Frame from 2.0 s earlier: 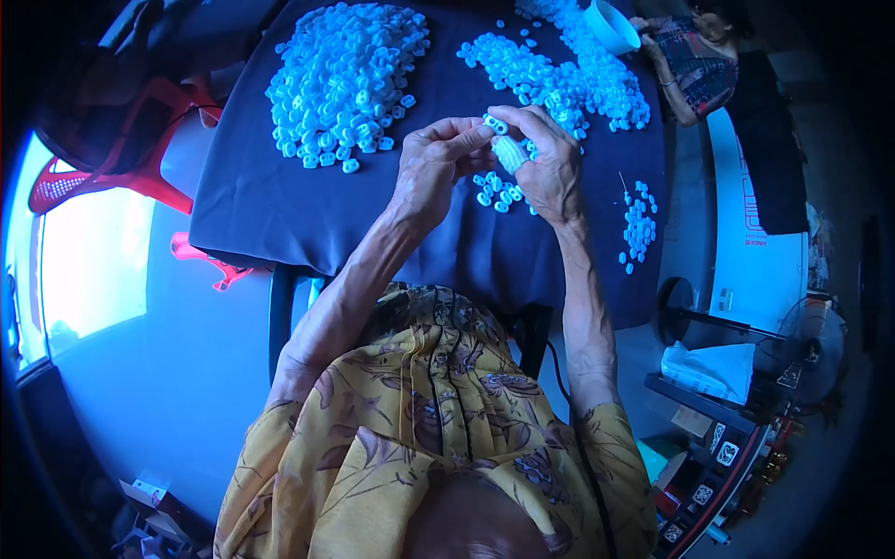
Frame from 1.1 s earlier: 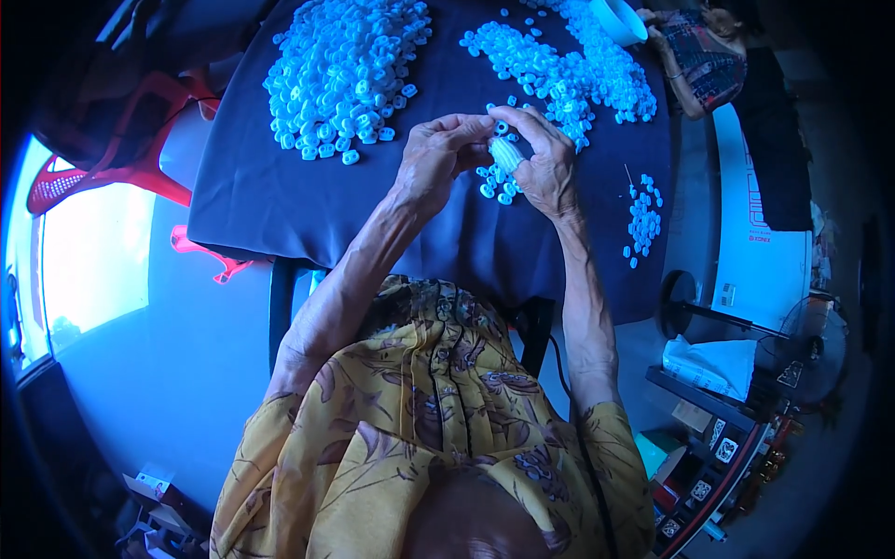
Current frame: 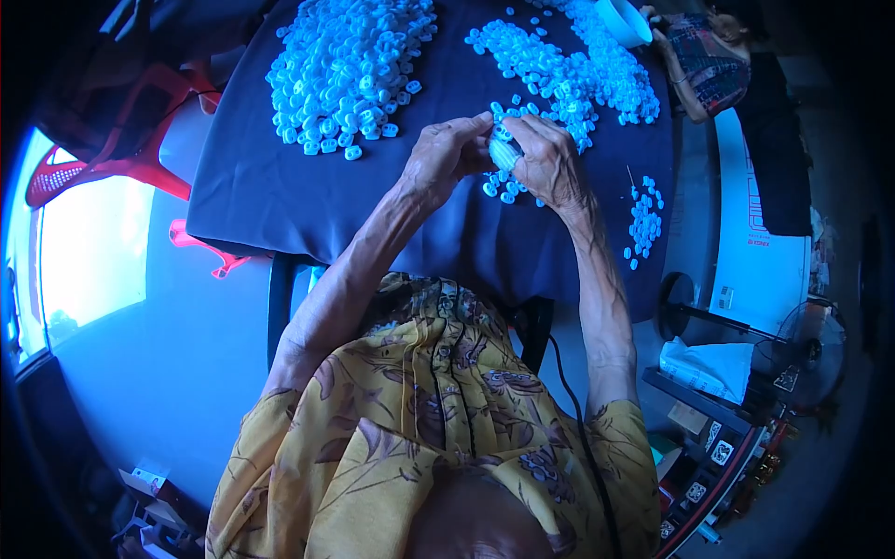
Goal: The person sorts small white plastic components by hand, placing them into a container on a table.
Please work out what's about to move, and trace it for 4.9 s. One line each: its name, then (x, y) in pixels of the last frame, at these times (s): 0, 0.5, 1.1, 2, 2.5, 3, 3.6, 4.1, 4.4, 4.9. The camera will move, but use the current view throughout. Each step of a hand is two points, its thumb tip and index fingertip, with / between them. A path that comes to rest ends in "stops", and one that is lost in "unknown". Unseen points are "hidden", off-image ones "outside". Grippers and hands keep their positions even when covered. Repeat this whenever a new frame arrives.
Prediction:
white two-hole plastic cord lock: (502, 133) (505, 128) (509, 129) (506, 137) (488, 118) hidden hidden hidden hidden hidden
left hand: (490, 121)/(493, 130) (492, 113)/(494, 129) (495, 117)/(499, 127) (496, 130)/(503, 134) (474, 109)/(481, 119) (354, 92)/(349, 91) (475, 143)/(474, 137) (509, 132)/(503, 141) (504, 132)/(504, 137) (475, 170)/(478, 162)
right hand: (506, 145)/(507, 123) (519, 141)/(513, 119) (515, 139)/(516, 126) (521, 145)/(519, 137) (508, 140)/(513, 115) (529, 148)/(518, 137) (506, 155)/(502, 149) (521, 145)/(520, 135) (526, 137)/(519, 124) (532, 150)/(526, 141)

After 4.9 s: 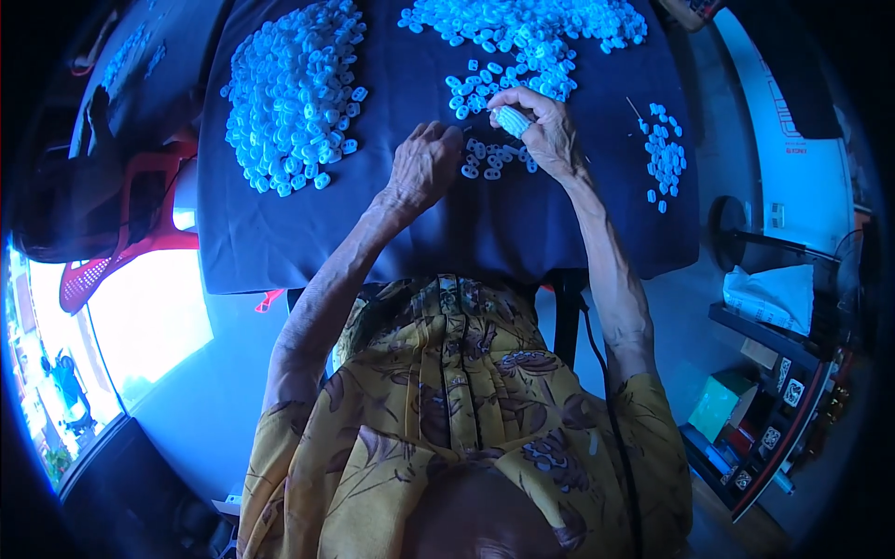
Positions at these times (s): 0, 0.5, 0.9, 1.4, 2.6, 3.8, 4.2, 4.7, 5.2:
tiny metal spring: hidden (458, 100) (458, 105) (463, 108) (443, 88) (446, 98) (441, 86) (448, 104) hidden
left hand: (454, 153)/(455, 143) (430, 103)/(439, 100) (436, 115)/(437, 108) (446, 119)/(445, 111) (426, 107)/(428, 98) (433, 110)/(434, 100) (420, 105)/(425, 95) (429, 109)/(443, 103) (424, 107)/(438, 99)
right hand: (501, 115)/(491, 108) (481, 102)/(465, 93) (481, 108)/(466, 97) (483, 109)/(467, 99) (466, 100)/(450, 84) (456, 103)/(454, 87) (464, 98)/(448, 84) (458, 102)/(442, 96) (463, 102)/(438, 95)

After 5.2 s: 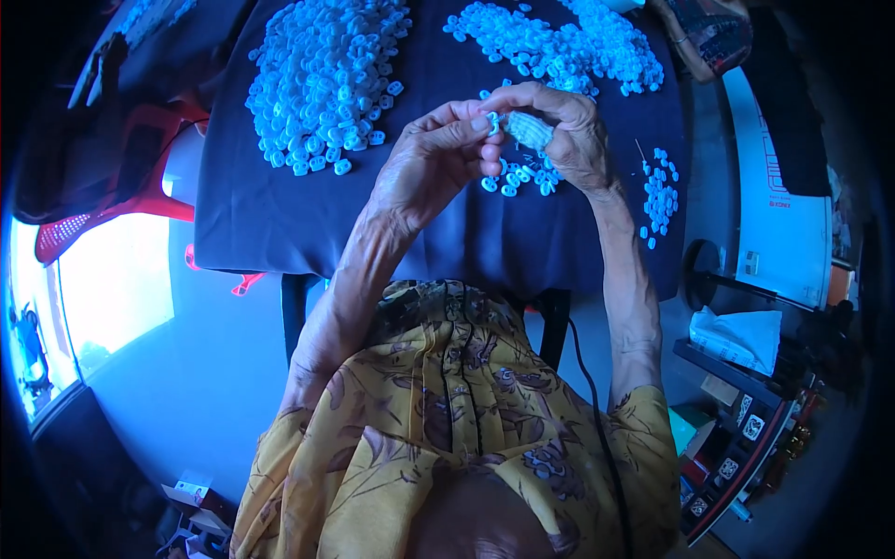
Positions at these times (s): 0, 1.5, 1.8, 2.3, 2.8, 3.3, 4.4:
small white plastic plunger insert: (494, 123) hidden (496, 109) (469, 94) (463, 96) (459, 99) (475, 101)
tiny metal spring: hidden hidden (502, 101) (469, 84) (464, 89) (461, 91) hidden
left hand: (479, 117)/(490, 112) (483, 132)/(488, 109) (492, 113)/(492, 103) (460, 91)/(466, 91) (459, 97)/(463, 99) (458, 98)/(461, 100) (477, 104)/(483, 106)
right hand: (514, 120)/(495, 109) (493, 120)/(497, 114) (524, 118)/(511, 109) (503, 124)/(493, 116) (503, 128)/(498, 122) (501, 126)/(497, 116) (527, 105)/(512, 93)

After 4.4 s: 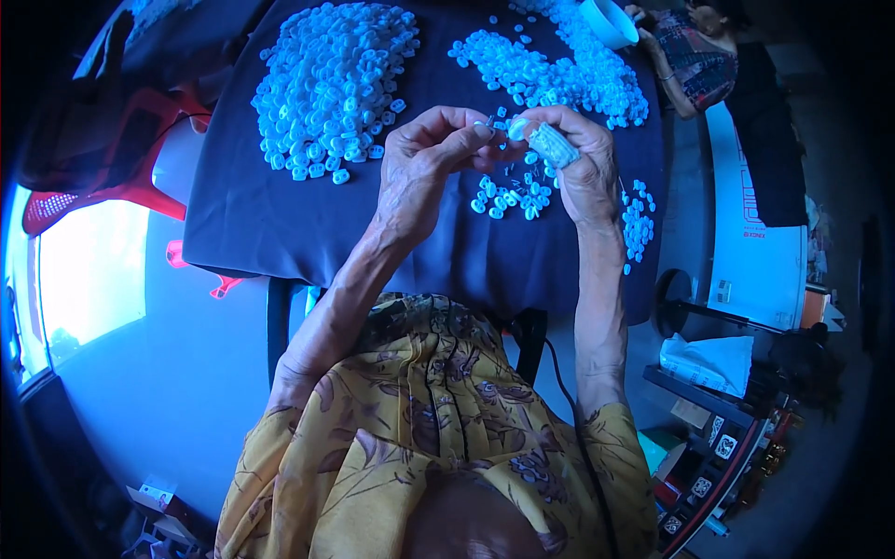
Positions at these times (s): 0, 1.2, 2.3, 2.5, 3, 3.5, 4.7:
white two-hole plastic cord lock: (519, 129) (502, 110) (500, 122) (498, 124) (492, 129) (494, 138) (495, 144)
right hand: (528, 133)/(515, 121) (519, 119)/(504, 95) (515, 132)/(502, 109) (510, 135)/(499, 112) (499, 148)/(498, 115) (507, 158)/(501, 125) (504, 158)/(499, 129)

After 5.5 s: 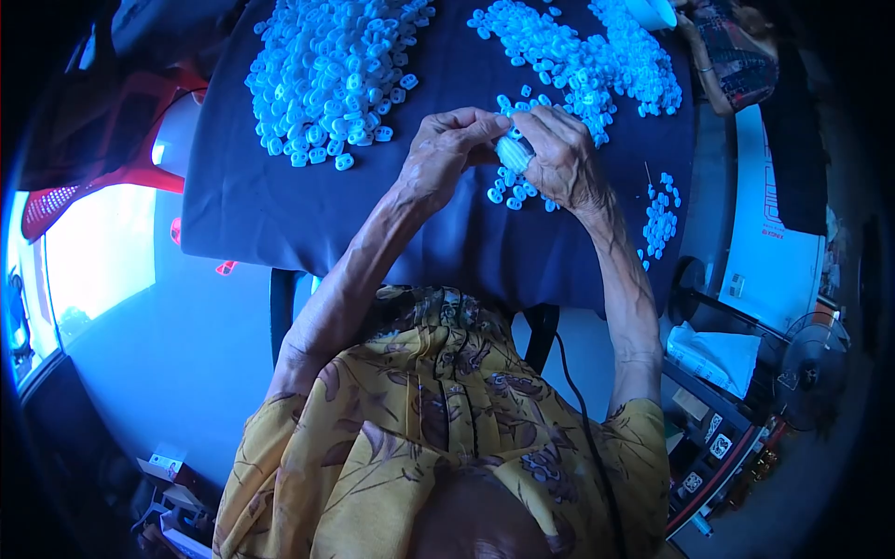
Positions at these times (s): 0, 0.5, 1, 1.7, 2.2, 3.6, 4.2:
left hand: (504, 121)/(506, 131) (501, 123)/(506, 131) (408, 73)/(415, 77) (448, 115)/(443, 107) (481, 119)/(485, 124) (507, 142)/(508, 140) (504, 141)/(504, 143)
right hand: (521, 143)/(520, 123) (516, 141)/(516, 124) (543, 123)/(547, 106) (517, 142)/(517, 135) (524, 142)/(521, 135) (517, 142)/(511, 142) (522, 150)/(513, 145)

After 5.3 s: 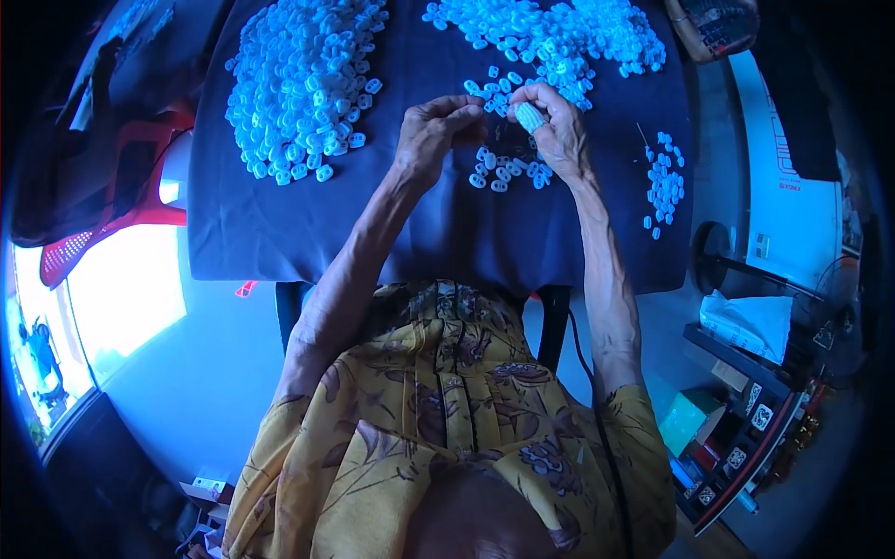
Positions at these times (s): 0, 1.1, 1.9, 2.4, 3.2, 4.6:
small white plastic plunger insert: hidden (487, 104) (487, 104) (473, 93) (422, 84) (448, 90)
tiny metal spring: hidden (503, 101) (498, 103) (487, 85) (427, 76) (457, 84)
left hand: (477, 107)/(480, 104) (490, 113)/(496, 94) (487, 116)/(489, 95) (474, 103)/(470, 85) (419, 83)/(425, 82) (449, 94)/(456, 93)
right hand: (519, 107)/(514, 102) (523, 103)/(513, 87) (523, 109)/(502, 91) (512, 102)/(499, 86) (492, 79)/(480, 70) (509, 79)/(495, 53)

